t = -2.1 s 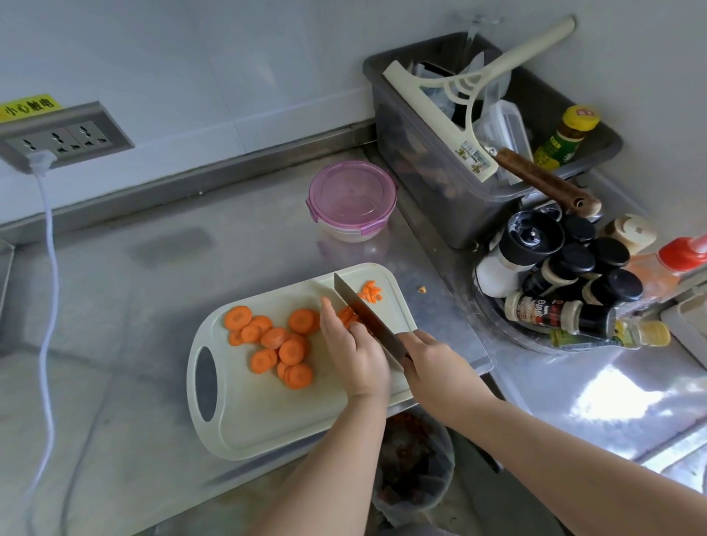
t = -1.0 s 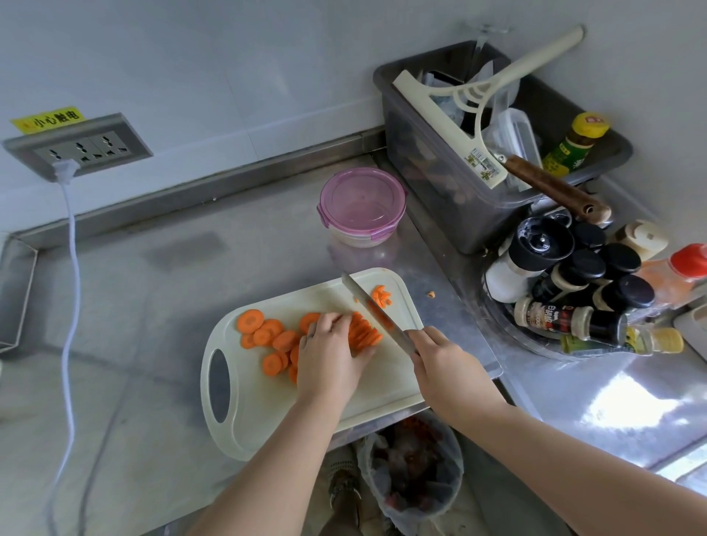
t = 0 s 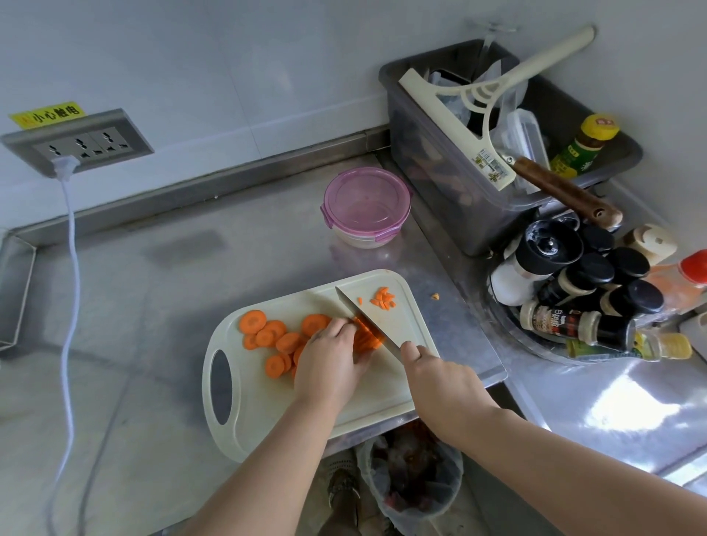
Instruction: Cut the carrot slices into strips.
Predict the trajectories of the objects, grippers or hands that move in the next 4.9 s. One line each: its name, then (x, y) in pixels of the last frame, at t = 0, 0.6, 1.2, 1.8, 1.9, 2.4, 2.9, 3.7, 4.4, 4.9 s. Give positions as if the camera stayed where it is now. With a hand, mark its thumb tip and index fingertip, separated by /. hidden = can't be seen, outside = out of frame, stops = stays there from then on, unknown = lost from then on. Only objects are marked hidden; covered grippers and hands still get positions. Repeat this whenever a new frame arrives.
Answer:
kitchen knife with black handle: (378, 332) (380, 329) (381, 330) (382, 327) (380, 329) (373, 334) (368, 333) (375, 330) (367, 338) (365, 338)
left hand: (370, 351)/(355, 339) (368, 349)/(359, 327) (364, 353)/(352, 331) (336, 329)/(342, 308) (332, 331)/(337, 314) (350, 345)/(349, 340) (346, 348)/(347, 343) (335, 335)/(336, 330) (340, 352)/(337, 348) (337, 354)/(339, 349)
right hand: (438, 386)/(409, 349) (428, 371)/(408, 333) (436, 375)/(414, 356) (432, 371)/(415, 353) (433, 374)/(413, 356) (433, 385)/(405, 354) (434, 385)/(402, 343) (431, 375)/(407, 353) (421, 384)/(393, 347) (421, 387)/(389, 339)

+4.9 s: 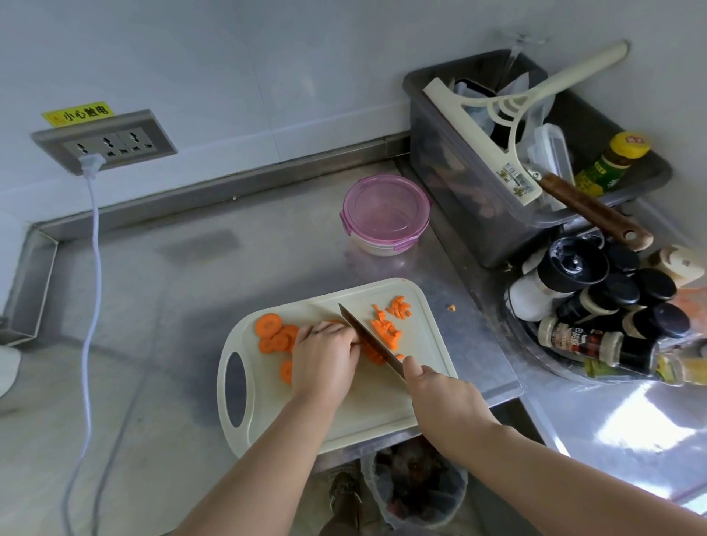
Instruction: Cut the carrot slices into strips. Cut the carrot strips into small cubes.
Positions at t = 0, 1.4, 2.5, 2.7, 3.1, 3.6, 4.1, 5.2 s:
kitchen knife with black handle: (380, 347) (418, 316) (408, 347) (400, 370) (410, 357) (402, 334) (399, 331) (402, 325)
bunch of carrot strips: (376, 344) (392, 338) (397, 327) stops
round carrot slice: hidden hidden hidden (322, 361) (322, 361) (323, 361) (326, 355) (329, 324)
left hand: (351, 362)/(353, 357) (377, 348)/(384, 315) (349, 297)/(372, 283) (302, 295)/(326, 279) (297, 321)/(313, 303) (327, 359)/(332, 338) (335, 352)/(330, 326) (329, 322)/(333, 312)
right hand: (436, 399)/(404, 349) (439, 337)/(445, 344) (463, 392)/(435, 358) (437, 381)/(415, 368) (444, 371)/(427, 360) (429, 350)/(416, 336) (426, 347)/(412, 334) (433, 341)/(416, 329)

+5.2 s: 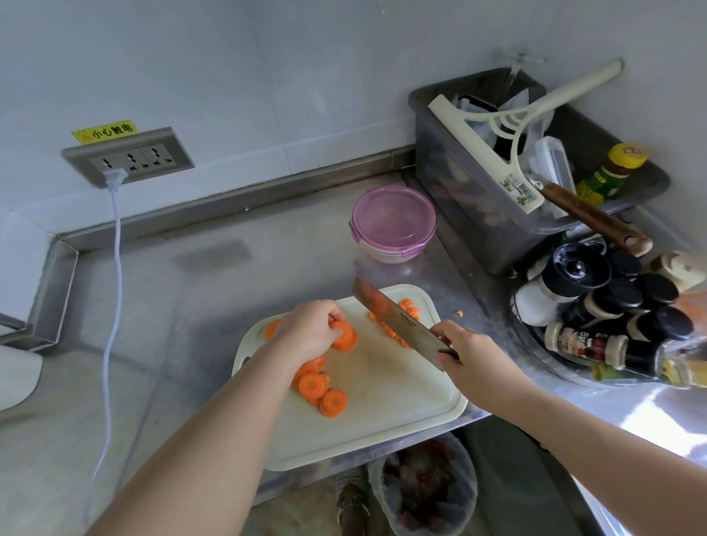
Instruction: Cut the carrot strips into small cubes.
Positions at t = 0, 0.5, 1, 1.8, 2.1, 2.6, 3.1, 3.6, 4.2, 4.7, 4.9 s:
kitchen knife with black handle: (411, 329) (405, 341) (399, 351) (390, 346) (393, 349) (379, 358) (402, 346) (394, 346) (392, 349) (386, 352) (385, 353)
round carrot slice: (344, 339) (352, 338) (365, 359) (372, 352) (372, 352) (348, 365) (373, 357) stops
round carrot slice: (339, 329) (352, 334) (365, 356) (372, 350) (372, 350) (348, 362) (373, 355) stops
left hand: (339, 327)/(343, 318) (349, 345)/(351, 326) (367, 364)/(359, 331) (372, 356)/(365, 335) (373, 354)/(365, 328) (348, 368)/(339, 329) (376, 359)/(370, 336) (373, 357)/(369, 336) (368, 351)/(364, 339) (370, 351)/(366, 345) (371, 350)/(366, 345)
right hand: (441, 345)/(425, 334) (435, 357)/(423, 351) (431, 372)/(417, 356) (419, 382)/(407, 365) (421, 379)/(410, 358) (400, 378)/(394, 368) (436, 373)/(422, 352) (430, 378)/(413, 356) (425, 378)/(410, 358) (434, 396)/(408, 359) (433, 400)/(406, 361)

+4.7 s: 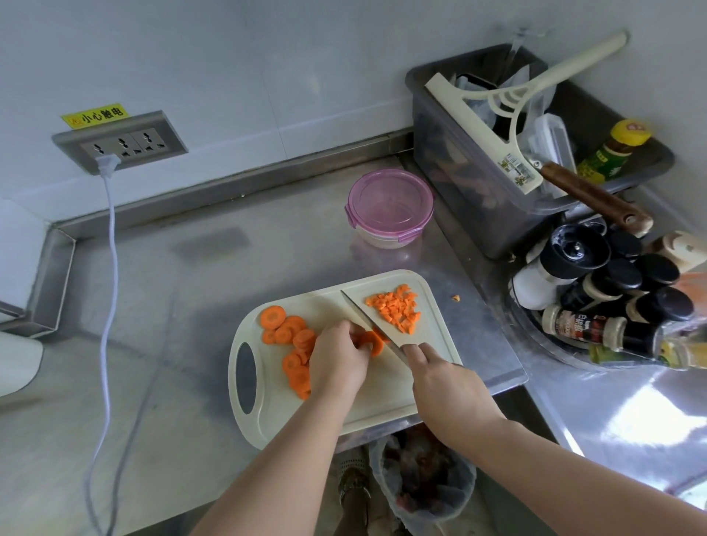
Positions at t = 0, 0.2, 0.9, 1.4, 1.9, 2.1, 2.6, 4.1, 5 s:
right hand: (430, 380)/(404, 343) (429, 384)/(402, 345) (433, 385)/(405, 351) (435, 393)/(405, 357) (433, 396)/(405, 360) (431, 395)/(402, 356) (430, 388)/(402, 352) (426, 383)/(400, 351) (425, 400)/(397, 360)

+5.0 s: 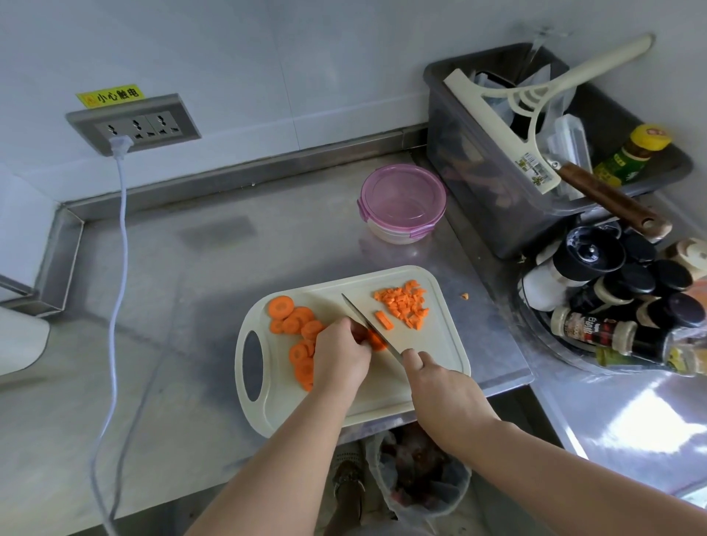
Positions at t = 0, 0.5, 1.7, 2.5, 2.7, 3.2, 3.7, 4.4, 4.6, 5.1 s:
kitchen knife with black handle: (380, 335) (389, 325) (385, 332) (373, 337) (372, 339) (380, 328) (394, 340) (395, 343) (387, 341) (389, 339)
left hand: (365, 333)/(364, 326) (365, 335)/(364, 330) (363, 335)/(364, 334) (361, 337)/(358, 334) (355, 339)/(357, 337) (361, 335)/(361, 335) (370, 335)/(380, 319) (377, 345)/(374, 340) (364, 350)/(362, 348) (357, 340)/(350, 339)
right hand: (431, 395)/(404, 355) (432, 373)/(410, 347) (426, 374)/(404, 353) (422, 391)/(398, 355) (422, 392)/(397, 357) (442, 375)/(409, 339) (471, 406)/(428, 351) (447, 380)/(410, 339) (442, 369)/(410, 330) (445, 369)/(412, 331)

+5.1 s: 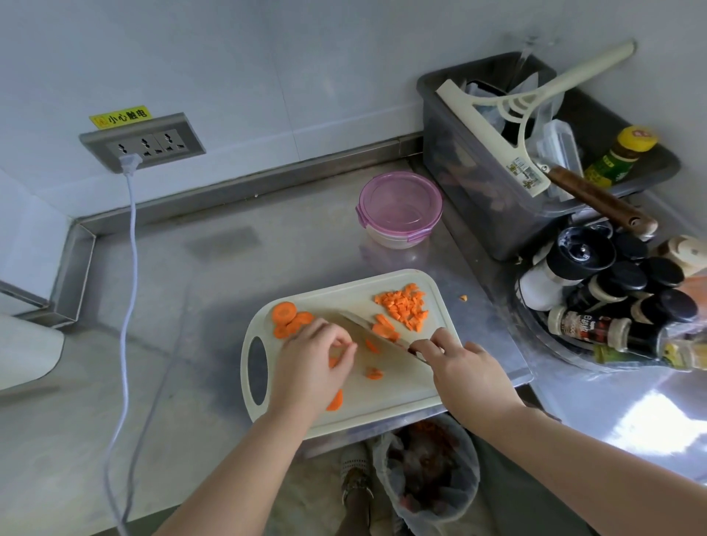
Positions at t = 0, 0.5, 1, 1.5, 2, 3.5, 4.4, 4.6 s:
kitchen knife with black handle: (389, 341) (390, 337) (388, 338) (382, 341) (398, 347) (434, 321) (429, 332) (432, 335)
round carrot slice: (372, 347) (375, 342) (374, 346) (368, 325) (363, 320) (377, 345) (379, 370) (387, 369)
left hand: (357, 343)/(351, 342) (374, 341)/(372, 340) (328, 303)/(330, 303) (374, 329)/(377, 319) (370, 324)/(374, 315) (377, 343)/(393, 328) (380, 372)/(381, 360) (395, 371)/(388, 356)
right hand: (445, 369)/(412, 333) (456, 395)/(422, 354) (442, 380)/(411, 347) (456, 376)/(414, 348) (486, 376)/(423, 345) (476, 346)/(451, 328) (466, 352)/(441, 333) (468, 353)/(442, 333)

